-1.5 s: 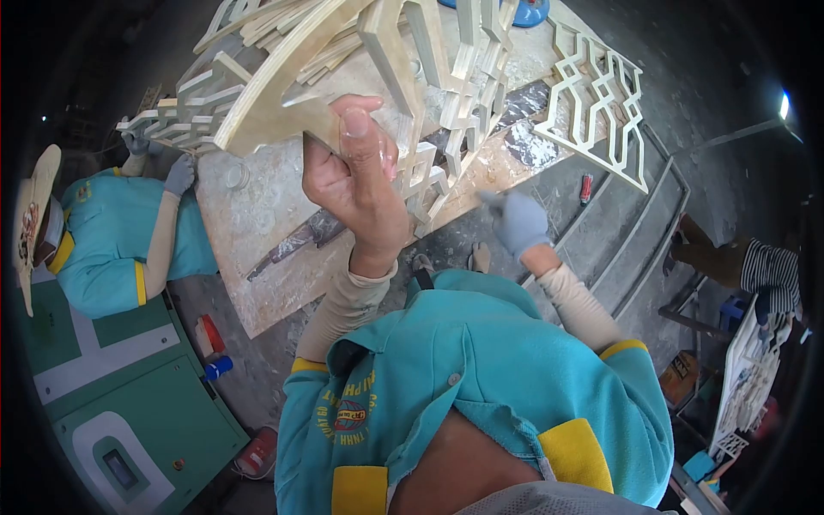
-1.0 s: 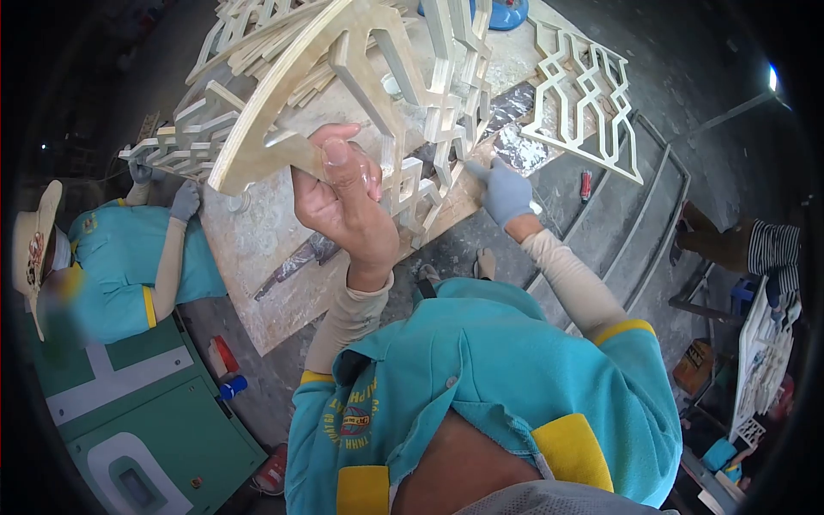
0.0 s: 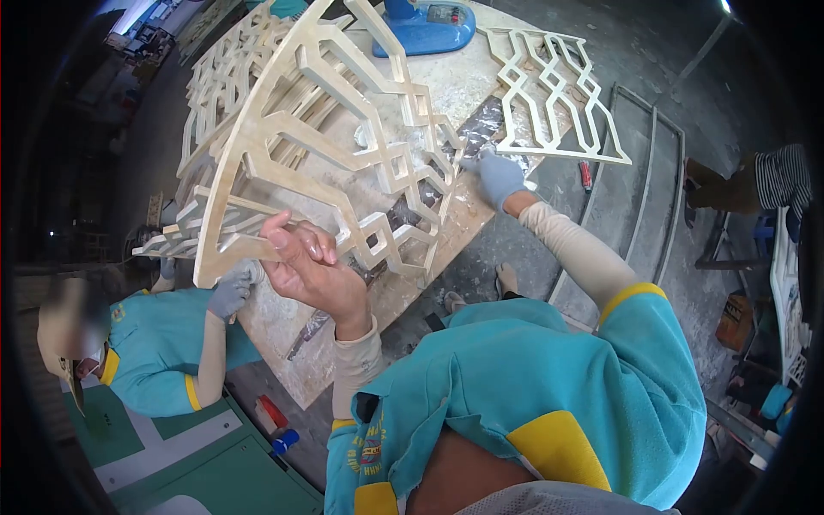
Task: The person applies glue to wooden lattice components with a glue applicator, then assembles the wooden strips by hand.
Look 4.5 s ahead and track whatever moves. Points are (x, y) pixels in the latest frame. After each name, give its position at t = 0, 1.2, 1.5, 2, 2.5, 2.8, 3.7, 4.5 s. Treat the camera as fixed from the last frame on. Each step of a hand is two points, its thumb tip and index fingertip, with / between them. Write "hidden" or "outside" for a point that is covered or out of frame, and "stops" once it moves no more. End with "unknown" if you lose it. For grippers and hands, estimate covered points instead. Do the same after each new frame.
wooden lattice panel: (367, 161) (356, 179) (356, 196) (348, 209) (405, 270) (400, 276) (384, 278) (381, 289)
metal glue applicator knife: (461, 160) (472, 198) (454, 198) (452, 208) (519, 131) (417, 161) (382, 180) (355, 253)
left hand: (268, 236)/(291, 216) (241, 260)/(272, 229) (255, 288)/(282, 252) (251, 317)/(281, 272) (315, 401)/(318, 338) (327, 350)/(341, 354) (307, 342)/(330, 349) (299, 338)/(325, 349)
right hand: (483, 176)/(462, 166) (488, 205)/(477, 198) (467, 210)/(454, 201) (471, 215)/(464, 211) (529, 139)/(525, 132) (432, 155)/(425, 152) (397, 174)/(394, 177) (386, 234)/(377, 238)

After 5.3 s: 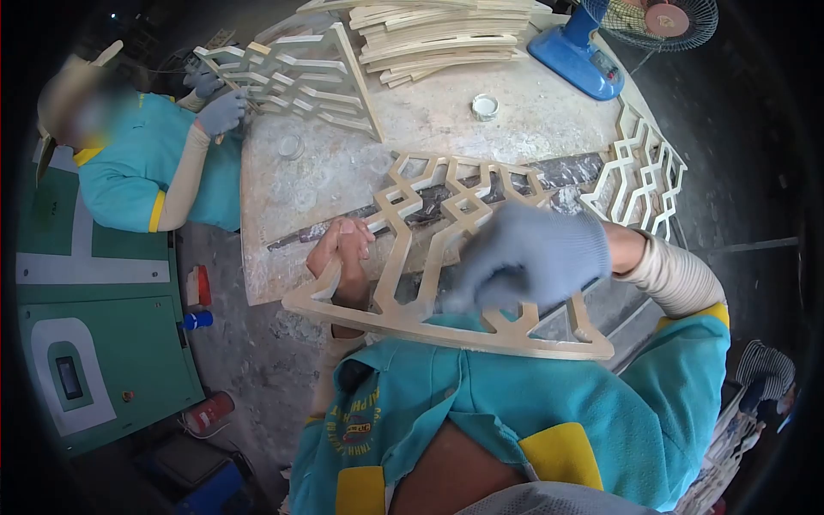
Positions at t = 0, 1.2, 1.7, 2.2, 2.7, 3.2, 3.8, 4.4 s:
wooden lattice panel: (457, 232) (470, 225) (469, 214) (514, 119) (514, 100) (492, 106) (456, 117) (462, 131)
metal glue applicator knife: (435, 299) (515, 234) (564, 189) (563, 193) (485, 136) (519, 99) (481, 158) (430, 216)
left hand: (346, 222)/(361, 246) (343, 219)/(356, 229) (337, 200)/(349, 218) (420, 81)/(388, 53) (387, 82)/(407, 117) (364, 92)/(391, 130) (325, 111)/(353, 118) (322, 139)/(347, 148)
right hand: (488, 257)/(469, 258) (549, 234)/(532, 231) (575, 203)/(569, 196) (572, 171)/(567, 175) (507, 125)/(504, 130) (518, 89)/(517, 101) (479, 141)/(478, 149) (436, 222)/(440, 226)

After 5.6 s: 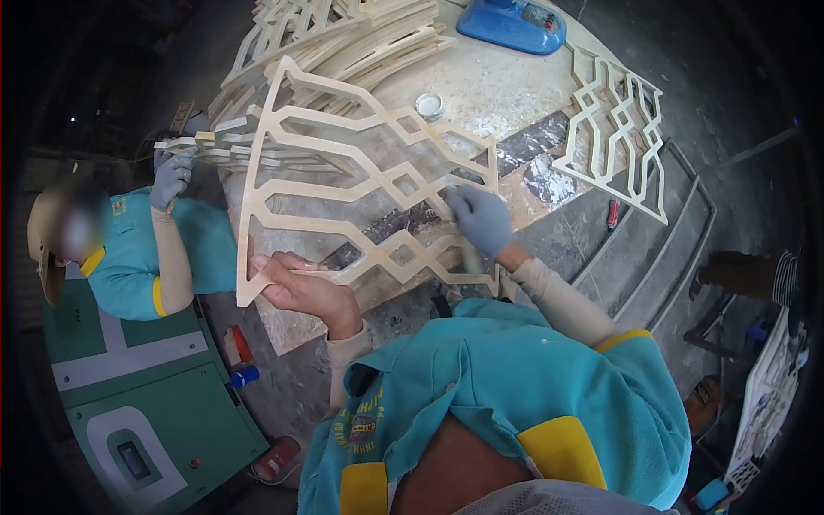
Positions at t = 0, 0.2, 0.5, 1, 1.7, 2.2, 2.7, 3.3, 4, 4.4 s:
wooden lattice panel: (384, 178) (383, 178) (384, 178) (376, 187) (380, 183) (389, 165) (553, 118) (616, 117) (618, 129) (618, 129)
metal glue applicator knife: (458, 225) (498, 235) (502, 245) (523, 252) (578, 234) (581, 246) hidden hidden (572, 196) (543, 179)
left hand: (256, 255)/(261, 242) (258, 260)/(261, 245) (256, 259)/(261, 242) (243, 272)/(249, 253) (238, 274)/(237, 244) (237, 257)/(289, 267) (296, 75)/(350, 38) (611, 119)/(598, 99) (531, 180)/(534, 172) (506, 154)/(512, 160)
right hand: (459, 197)/(464, 200) (488, 207)/(491, 209) (494, 224)/(497, 226) (523, 235)/(517, 240) (572, 233)/(576, 235) (584, 272)/(579, 250) (642, 222)/(631, 214) (664, 203)/(655, 200) (574, 211)/(568, 209) (542, 189)/(536, 193)

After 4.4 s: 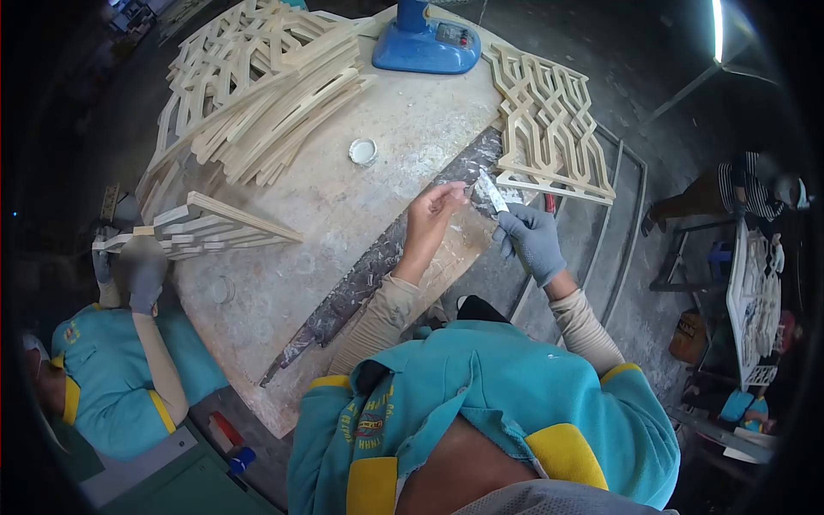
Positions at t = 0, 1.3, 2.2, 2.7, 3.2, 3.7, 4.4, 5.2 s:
metal glue applicator knife: (500, 206) (546, 259) (458, 463) (461, 468) (494, 491) hidden hidden (552, 395)
plastic scrap with white putty: (484, 196) (484, 196) (484, 196) (484, 196) (484, 196) (484, 196) (500, 198) (509, 200)
left hand: (460, 191)/(465, 194) (501, 213)/(499, 213) (533, 392)/(542, 392) (565, 427)/(575, 423) (493, 264)/(479, 235) (464, 232)/(426, 202) (497, 199)/(468, 191) (511, 213)/(487, 195)
right hand: (502, 216)/(496, 220) (552, 274)/(547, 266) (455, 468)/(450, 467) (454, 473)/(452, 470) (488, 495)/(484, 495) (528, 459)/(524, 459) (527, 430)/(528, 427) (551, 406)/(547, 407)

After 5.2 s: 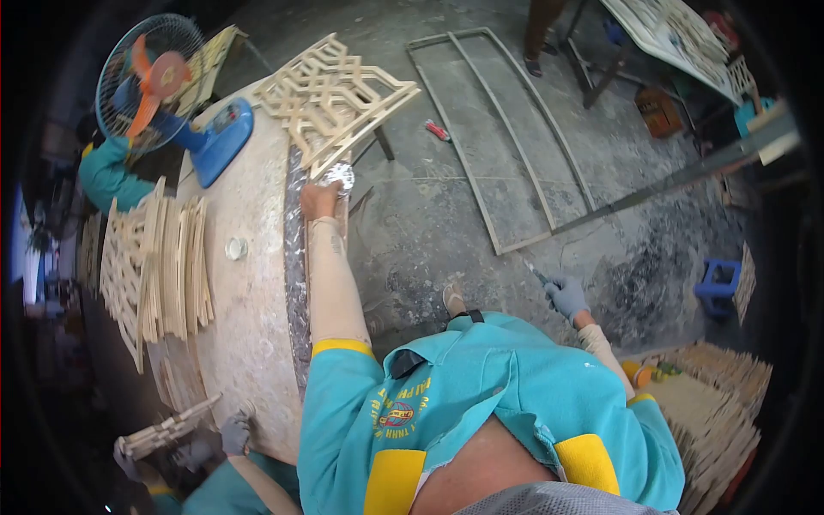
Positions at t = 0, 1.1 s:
metal glue applicator knife: (539, 276) (648, 270)
plastic scrap with white putty: (336, 178) (621, 230)
left hand: (342, 184)/(319, 192) (623, 243)/(620, 244)
right hand: (548, 285)/(546, 289) (652, 286)/(642, 286)

